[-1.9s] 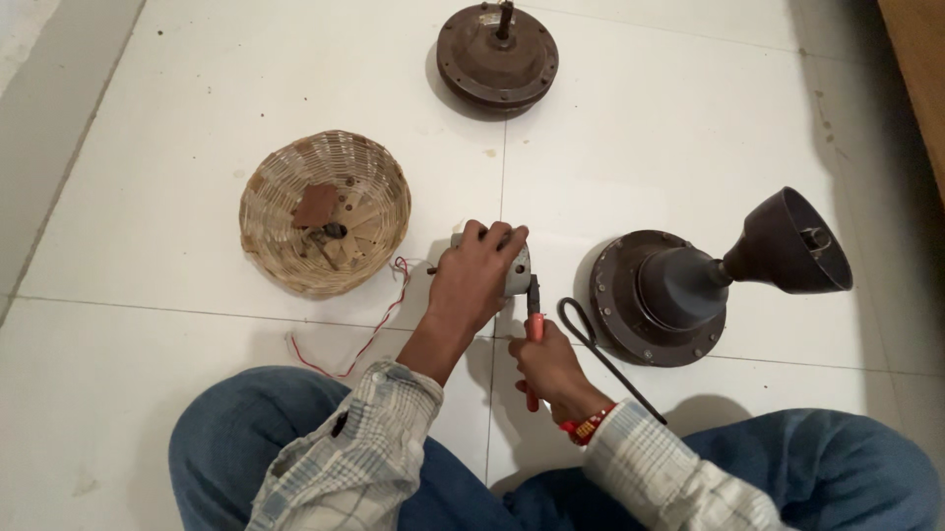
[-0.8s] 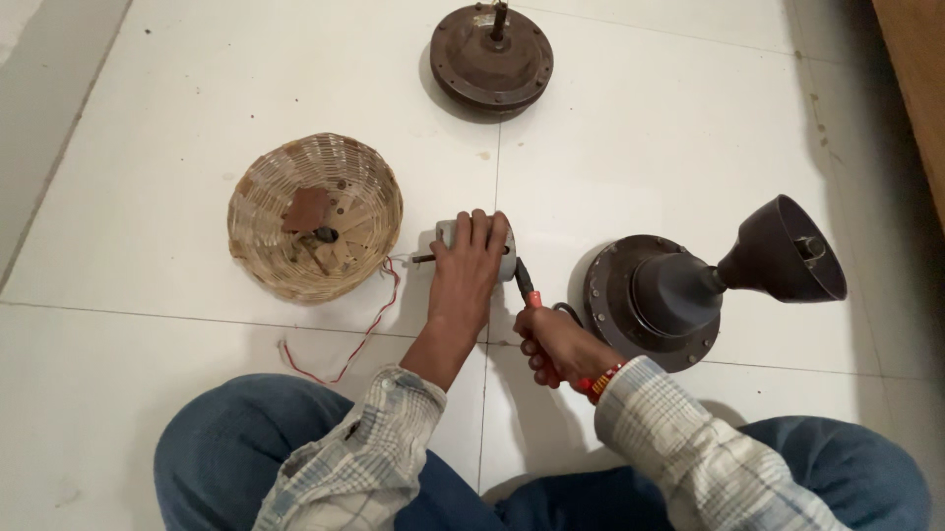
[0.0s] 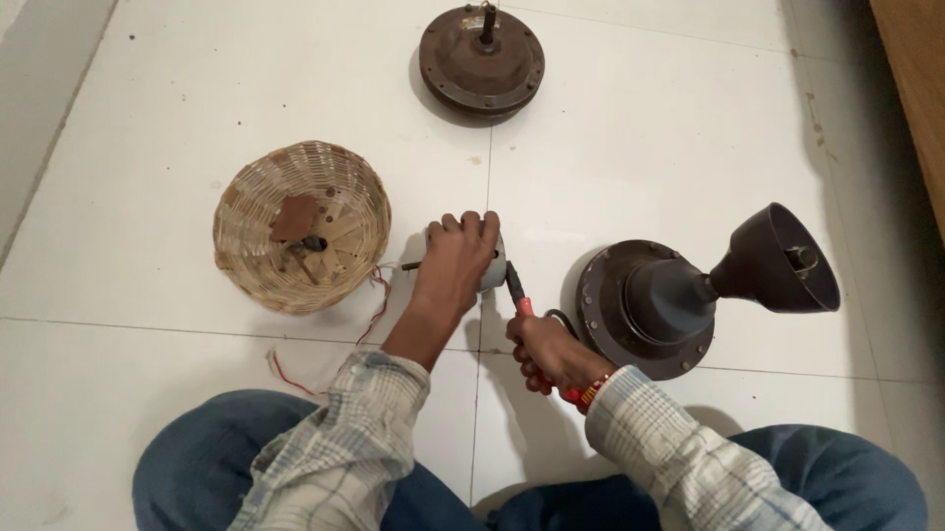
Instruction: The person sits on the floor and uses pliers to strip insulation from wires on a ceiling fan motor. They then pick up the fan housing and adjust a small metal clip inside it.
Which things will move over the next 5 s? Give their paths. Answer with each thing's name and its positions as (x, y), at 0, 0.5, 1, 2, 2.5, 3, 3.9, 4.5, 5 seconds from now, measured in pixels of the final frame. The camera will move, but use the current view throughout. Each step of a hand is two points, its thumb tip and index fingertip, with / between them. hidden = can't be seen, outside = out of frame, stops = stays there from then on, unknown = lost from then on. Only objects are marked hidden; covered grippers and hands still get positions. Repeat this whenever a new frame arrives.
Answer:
small grey fan motor with wires: (467, 260) (462, 250) (459, 247) (471, 264) (472, 259) (472, 254) (467, 247) (474, 277) (471, 273)
red-handled pliers: (526, 314) (520, 302) (514, 293) (535, 280) (531, 273) (530, 266) (524, 256) (529, 272) (529, 276)
left hand: (456, 268)/(478, 217) (462, 287)/(476, 222) (460, 283)/(465, 226) (491, 282)/(487, 218) (485, 266)/(480, 217) (491, 269)/(483, 219) (477, 264)/(474, 205) (477, 302)/(480, 250) (485, 312)/(482, 247)
right hand: (511, 335)/(528, 340) (503, 317)/(514, 325) (498, 306)/(501, 314) (519, 301)/(534, 305) (517, 291)/(531, 296) (517, 281)/(526, 291) (505, 271)/(526, 278) (520, 292)/(540, 294) (511, 294)/(526, 304)

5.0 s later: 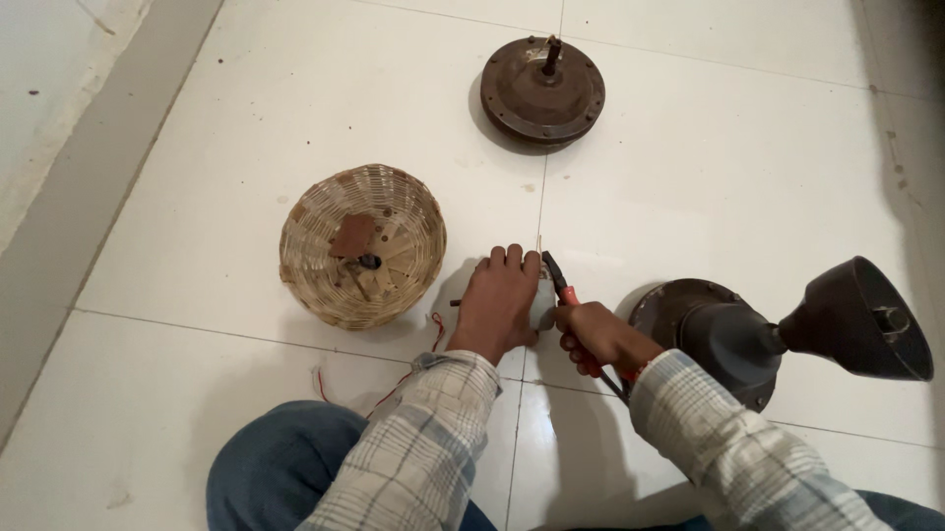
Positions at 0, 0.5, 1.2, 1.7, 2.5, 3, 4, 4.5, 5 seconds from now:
small grey fan motor with wires: (512, 295) (509, 311) (507, 326) (508, 327) (516, 356) (521, 339) (526, 322) stops
red-handled pliers: (571, 302) (561, 325) (560, 339) (562, 339) (577, 351) (580, 339) (597, 364) (599, 369) (596, 378)
left hand: (524, 336)/(525, 270) (519, 350)/(518, 285) (520, 369)/(509, 309) (524, 368)/(514, 312) (530, 392)/(529, 333) (533, 362)/(539, 300) (513, 348)/(525, 288) (518, 348)/(529, 293) (524, 333)/(526, 292)
right hand: (551, 320)/(566, 331) (547, 342)/(554, 358) (550, 356)/(555, 368) (556, 363)/(558, 366) (565, 371)/(566, 377) (569, 356)/(569, 368) (591, 380)/(598, 404) (579, 392)/(590, 403) (575, 395)/(593, 402)

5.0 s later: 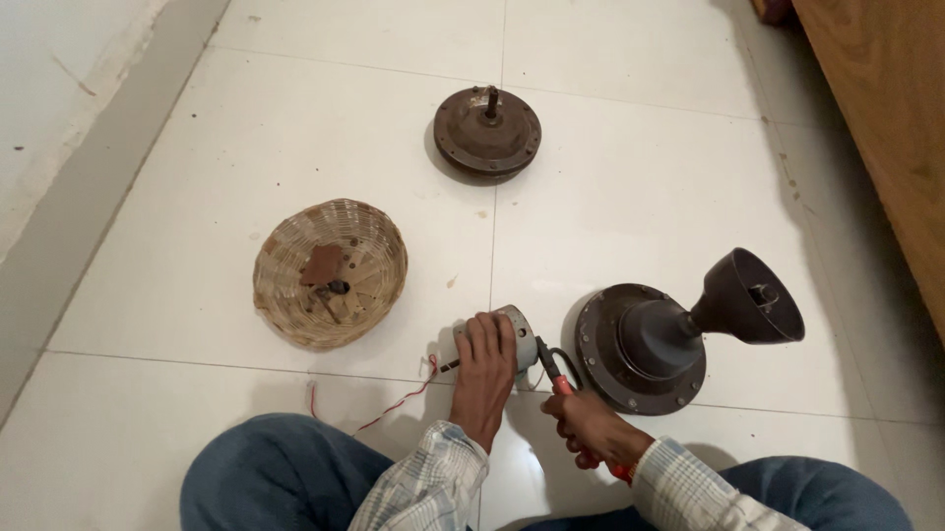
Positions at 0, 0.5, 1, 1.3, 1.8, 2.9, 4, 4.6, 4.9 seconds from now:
small grey fan motor with wires: (496, 344) (491, 339) (484, 328) (481, 324) (482, 322) (495, 338) (498, 321) stops
red-handled pliers: (564, 389) (557, 387) (543, 368) (537, 364) (538, 363) (559, 383) (568, 379) (565, 378) (556, 379)
left hand: (493, 351)/(492, 311) (480, 354)/(486, 305) (481, 369)/(481, 303) (476, 364)/(477, 303) (480, 365)/(482, 301) (487, 357)/(495, 303) (504, 348)/(513, 290) stops
right hand: (546, 407)/(563, 413) (544, 404)/(553, 408) (528, 383)/(535, 388) (520, 376)/(527, 382) (526, 372)/(528, 388) (552, 404)/(558, 417) (555, 405)/(555, 408) (559, 412)/(553, 397) (551, 409)/(547, 401)

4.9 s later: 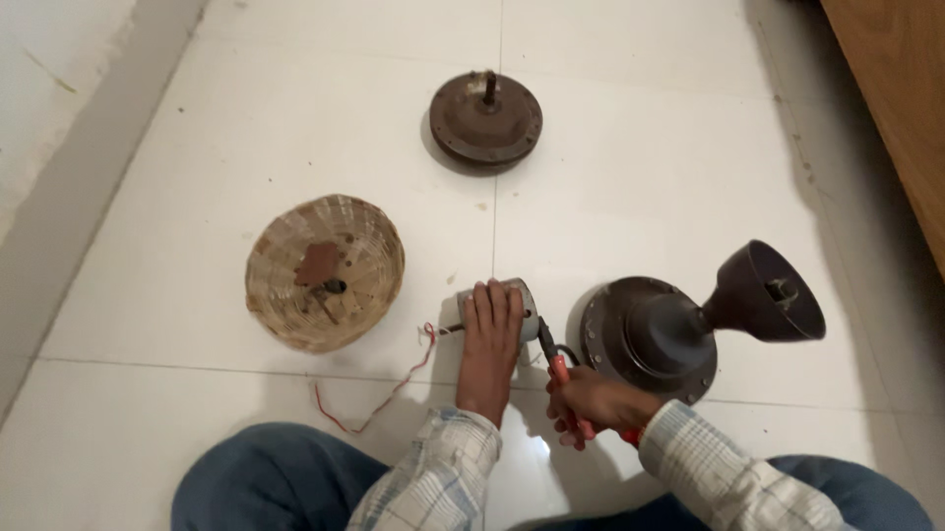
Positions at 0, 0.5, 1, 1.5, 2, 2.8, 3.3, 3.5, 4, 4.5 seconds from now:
small grey fan motor with wires: (498, 313) (496, 310) (492, 307) (485, 300) (482, 288) (483, 311) (480, 301) (474, 299) (480, 315) (484, 314)
red-handled pliers: (561, 373) (555, 369) (553, 365) (546, 351) (539, 330) (538, 320) (534, 310) (534, 309) (532, 318) (538, 324)
left hand: (505, 338)/(511, 282) (495, 330)/(504, 278) (490, 322)/(501, 268) (487, 295)/(495, 262) (476, 325)/(488, 267) (473, 320)/(481, 284) (483, 308)/(486, 287) (479, 325)/(484, 283) stops
right hand: (556, 403)/(552, 395) (533, 389)/(543, 398) (537, 387)/(549, 390) (530, 367)/(541, 368) (525, 346)/(532, 352) (524, 338)/(546, 344) (518, 332)/(537, 332) (522, 334)/(538, 333) (520, 321)/(532, 339) (523, 337)/(533, 361)

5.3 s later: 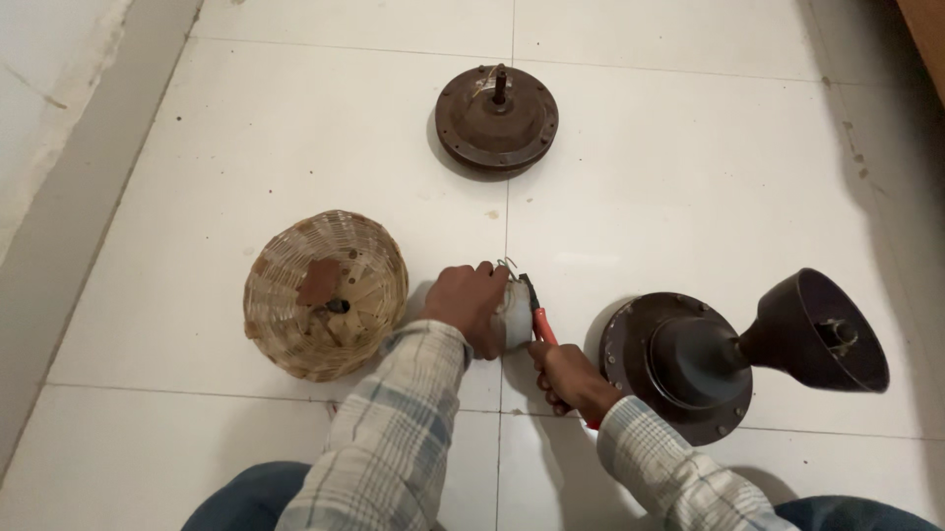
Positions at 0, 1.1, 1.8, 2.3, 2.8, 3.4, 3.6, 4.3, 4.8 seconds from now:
small grey fan motor with wires: (492, 314) (487, 321) (483, 307) (478, 302) (473, 290) (473, 299) (472, 290) (466, 328) (469, 323)
red-handled pliers: (546, 333) (538, 357) (535, 356) (538, 361) (535, 359) (537, 365) (534, 358) (530, 380) (535, 365)
left hand: (480, 348)/(492, 294) (501, 365)/(492, 291) (483, 321)/(492, 261) (483, 326)/(482, 273) (480, 320)/(472, 267) (472, 314)/(476, 266) (482, 325)/(479, 263) (483, 367)/(472, 302) (471, 334)/(470, 285)
right hand: (532, 350)/(542, 369) (525, 355)/(538, 388) (519, 370)/(534, 386) (527, 386)/(536, 403) (524, 381)/(535, 399) (529, 392)/(542, 402) (523, 382)/(534, 398) (518, 403)/(521, 419) (523, 392)/(525, 404)

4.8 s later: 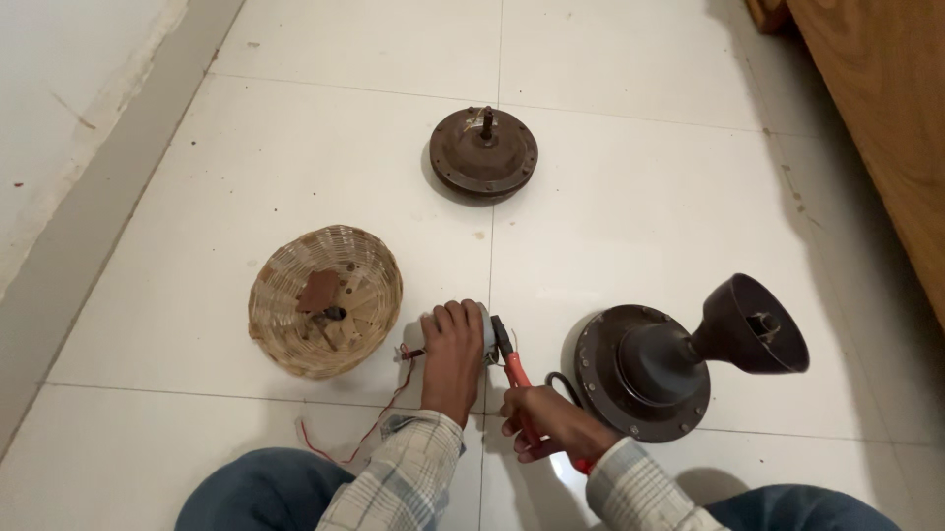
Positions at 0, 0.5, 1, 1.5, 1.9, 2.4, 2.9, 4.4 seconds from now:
small grey fan motor with wires: (456, 338) (460, 341) (459, 341) (458, 339) (453, 334) (461, 325) (479, 339) (470, 361)
red-handled pliers: (518, 378) (518, 380) (516, 384) (512, 381) (507, 367) (507, 350) (536, 353) (576, 398)
left hand: (458, 348)/(458, 301) (460, 355)/(462, 304) (464, 357)/(461, 307) (455, 351)/(460, 305) (457, 360)/(464, 306) (469, 353)/(480, 288) (473, 351)/(481, 311) (463, 379)/(493, 327)
right hand: (506, 403)/(508, 416) (505, 409)/(506, 405) (504, 411)/(508, 419) (495, 400)/(501, 406) (491, 380)/(496, 389) (486, 364)/(492, 370) (522, 371)/(543, 375) (562, 410)/(562, 420)

